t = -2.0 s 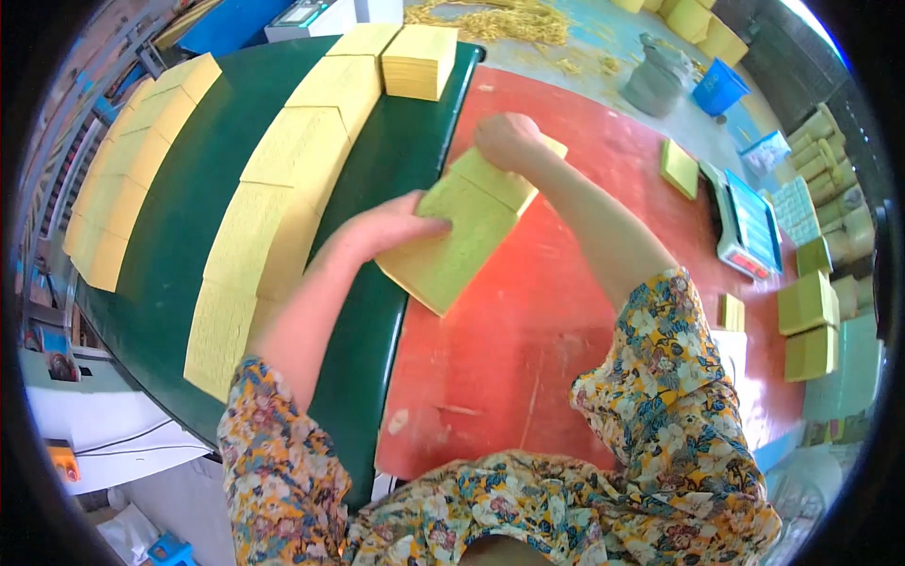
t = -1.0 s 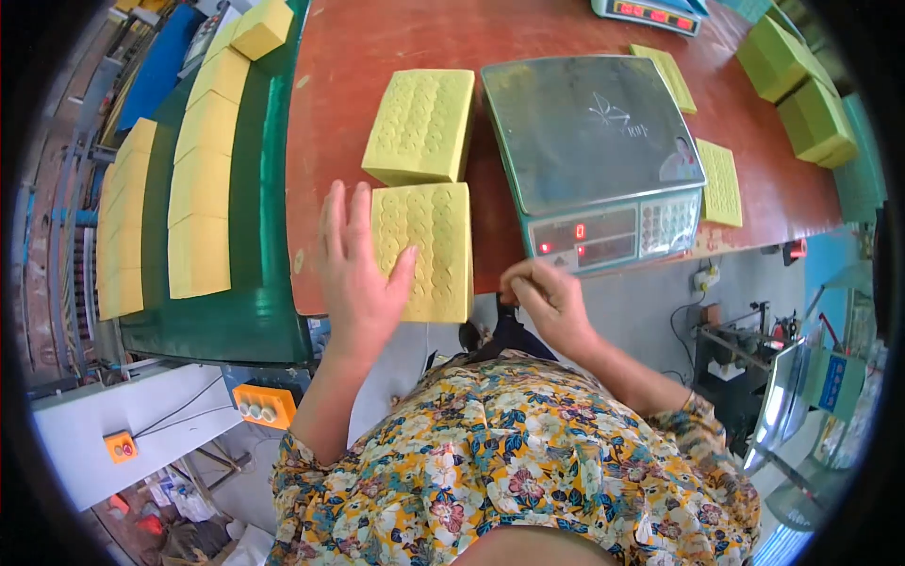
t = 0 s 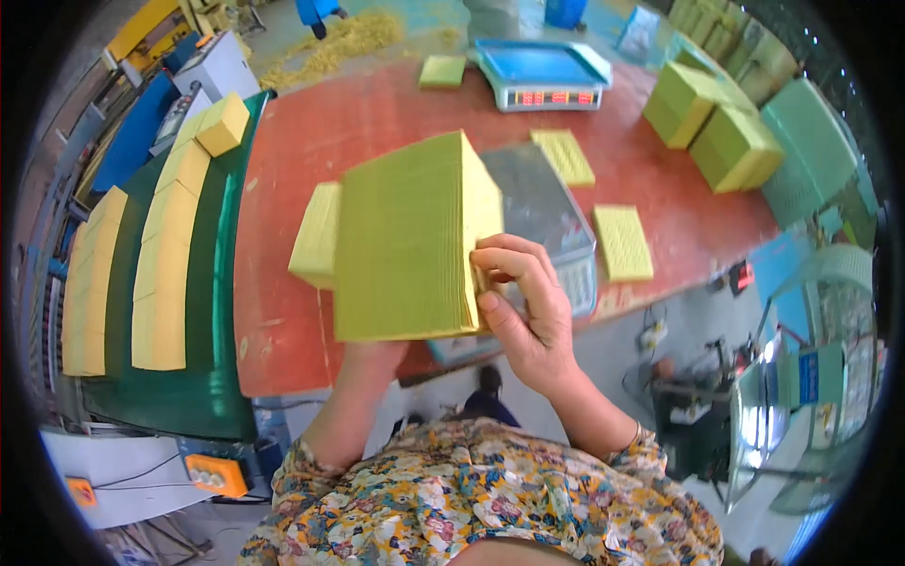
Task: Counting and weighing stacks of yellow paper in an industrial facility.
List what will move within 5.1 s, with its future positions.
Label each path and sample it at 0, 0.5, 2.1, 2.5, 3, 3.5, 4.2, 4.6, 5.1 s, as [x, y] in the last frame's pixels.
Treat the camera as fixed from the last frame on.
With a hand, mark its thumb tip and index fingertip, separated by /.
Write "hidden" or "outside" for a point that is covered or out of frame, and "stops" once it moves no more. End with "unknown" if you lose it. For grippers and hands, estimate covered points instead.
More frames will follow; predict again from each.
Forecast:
thick stack of yellow paper: [413, 238] [506, 181] [514, 191] [514, 191] [514, 191] [514, 191] [514, 191] [491, 233] [490, 196]
thick stack of yellow paper: [317, 233] [317, 233] [319, 383] [325, 381] [434, 164] [499, 119] [503, 134] [488, 137] [489, 117]
left hand: [366, 274]/[386, 251] [468, 233]/[491, 227] [277, 405]/[308, 382] [309, 408]/[312, 388] [362, 220]/[364, 176] [480, 78]/[482, 97] [467, 85]/[469, 113] [446, 164]/[451, 156] [440, 137]/[447, 133]
right hand: [482, 293]/[481, 260] [519, 162]/[513, 149] [339, 390]/[354, 353] [368, 373]/[381, 346] [532, 175]/[509, 164] [553, 136]/[532, 142] [554, 145]/[536, 153] [560, 152]/[538, 137] [549, 142]/[524, 129]

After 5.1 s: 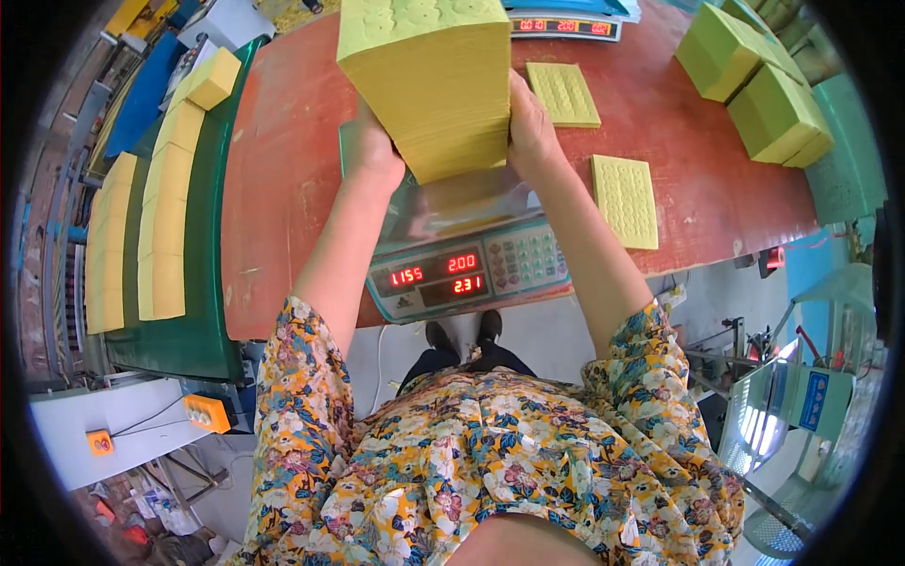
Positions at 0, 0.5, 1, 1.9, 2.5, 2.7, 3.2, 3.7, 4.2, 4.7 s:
thin sheaf of yellow paper: [624, 201] [624, 201] [624, 201] [624, 201] [624, 201] [626, 195] [632, 259] [608, 213] outside outside
left hand: [378, 81]/[398, 73] [344, 317]/[380, 286] [350, 365]/[392, 349] [593, 295]/[598, 286] [615, 239]/[618, 230] [616, 236]/[618, 229] [624, 308]/[629, 294] [563, 243]/[562, 255] outside/[328, 12] outside/[356, 19]
right hand: [512, 78]/[490, 62] [540, 343]/[528, 315] [513, 389]/[497, 366] [600, 349]/[585, 331] [677, 289]/[665, 278] [673, 289]/[661, 280] [647, 281]/[633, 275] [657, 254]/[648, 234] outside outside

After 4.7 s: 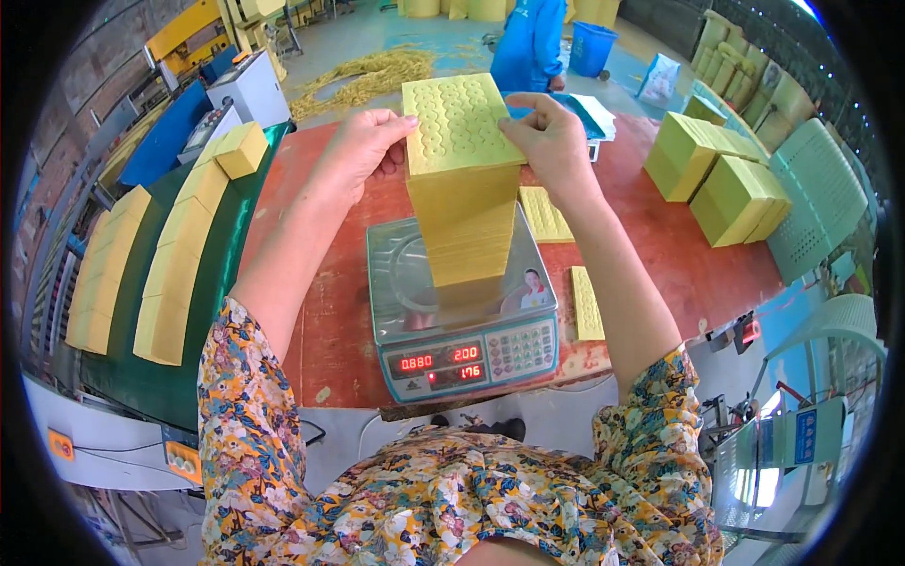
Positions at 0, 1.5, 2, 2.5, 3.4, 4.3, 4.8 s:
thick stack of yellow paper: [468, 252] [468, 252] [468, 252] [468, 252] [496, 313] [684, 270] [708, 244]
thick stack of yellow paper: [464, 195] [464, 195] [464, 195] [464, 195] [499, 235] [696, 225] [725, 206]
thin sheaf of yellow paper: [458, 123] hidden hidden [445, 129] [456, 178] [675, 208] [712, 187]
left hand: [415, 119]/[408, 141] [304, 358]/[317, 378] [328, 346]/[345, 367] [392, 220]/[411, 213] [393, 175]/[423, 178] [671, 208]/[664, 216] [716, 190]/[696, 188]
right hand: [501, 126]/[508, 107] [566, 309]/[558, 296] [574, 311]/[566, 300] [525, 237]/[515, 222] [541, 329]/[530, 318] [699, 284]/[683, 283] [709, 266]/[707, 265]

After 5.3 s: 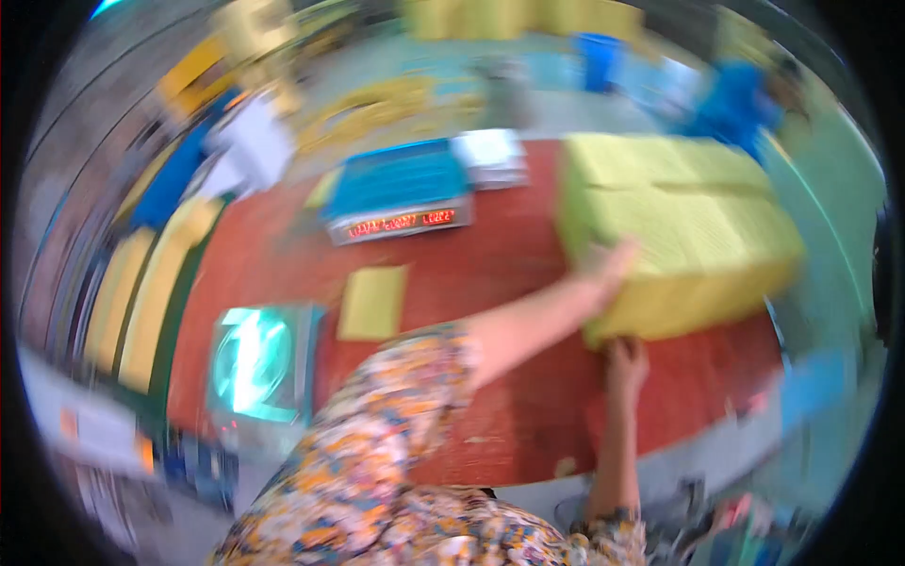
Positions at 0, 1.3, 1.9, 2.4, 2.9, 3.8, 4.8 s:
thick stack of yellow paper: [195, 225] [195, 225] [195, 225] [213, 221] [212, 238] [206, 366] [210, 395]
left hand: [627, 244]/[628, 248] [154, 411]/[156, 404] [167, 272]/[169, 266] [194, 214]/[195, 213] [196, 226]/[200, 227] [189, 361]/[198, 352] [185, 389]/[198, 380]
right hand: [614, 340]/[614, 335] [154, 413]/[152, 408] [178, 262]/[181, 261] [200, 199]/[207, 184] [198, 225]/[210, 210] [194, 348]/[199, 328] [209, 429]/[220, 414]

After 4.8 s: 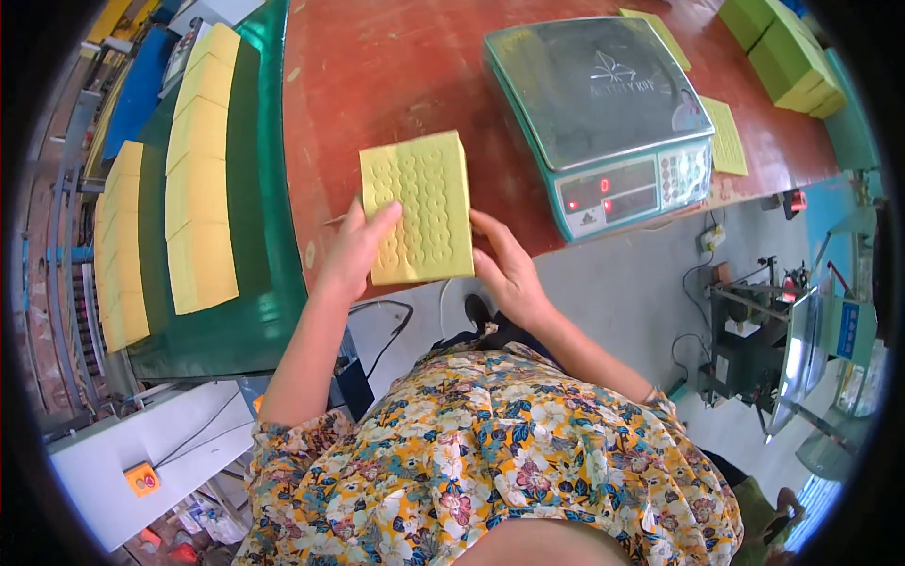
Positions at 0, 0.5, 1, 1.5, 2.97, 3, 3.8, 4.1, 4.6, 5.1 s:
thick stack of yellow paper: [417, 208] [432, 240] [521, 75] [591, 50] [671, 46] stops
thick stack of yellow paper: [202, 269] [202, 269] [202, 269] [202, 269] [202, 269] [202, 269] [393, 227] [376, 252] [379, 290] [391, 290]
left hand: [395, 205]/[393, 187] [394, 253]/[396, 215] [439, 167]/[428, 142] [596, 99]/[601, 97] [182, 251]/[177, 260] [183, 251]/[182, 258] [350, 235]/[363, 193] [293, 231]/[262, 209] [346, 339]/[364, 297] [373, 326]/[380, 299]
right hand: [475, 254]/[475, 220] [482, 276]/[463, 269] [641, 156]/[628, 81] [645, 51]/[635, 8] [224, 235]/[212, 230] [222, 243]/[211, 238] [345, 223]/[343, 197] [352, 242]/[369, 210] [376, 277]/[402, 245] [414, 265]/[425, 234]

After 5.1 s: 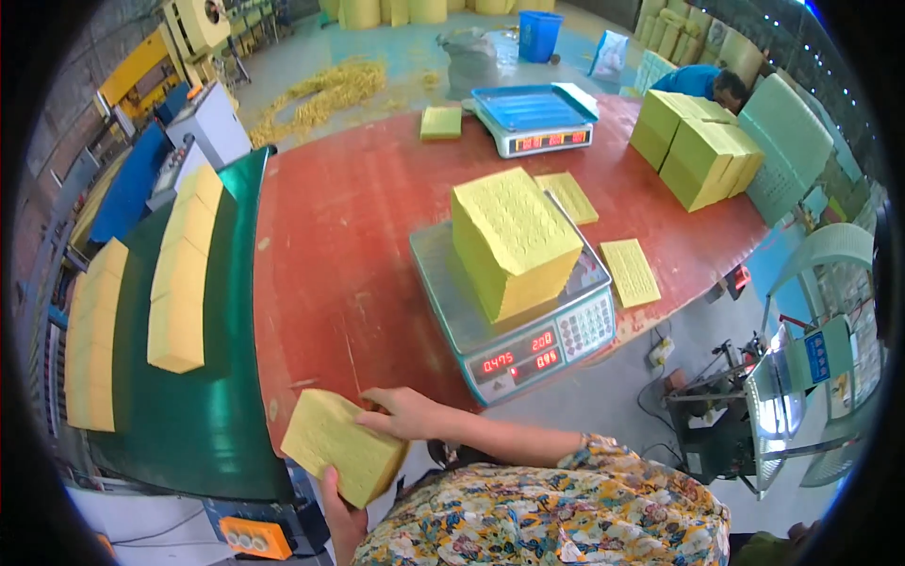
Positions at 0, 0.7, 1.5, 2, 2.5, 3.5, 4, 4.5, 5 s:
thick stack of yellow paper: [513, 241] [513, 241] [513, 241] [513, 241] [506, 287] [522, 285] stops
thick stack of yellow paper: [344, 444] [506, 164] [513, 188] [508, 192] [487, 194] [519, 206] stops
left hand: [328, 471]/[334, 451] [465, 139]/[465, 141] [498, 166]/[474, 172] [459, 168]/[456, 174] [439, 194]/[439, 190] [425, 397]/[431, 361] [414, 461]/[440, 438] [423, 462]/[456, 445] [463, 416]/[488, 404]
right hand: [360, 426]/[370, 401] [553, 157]/[529, 162] [550, 185]/[528, 189] [551, 195]/[534, 197] [534, 177]/[507, 181] [607, 361]/[589, 344] [582, 430]/[566, 417] [579, 434]/[563, 423] [590, 399]/[573, 390]

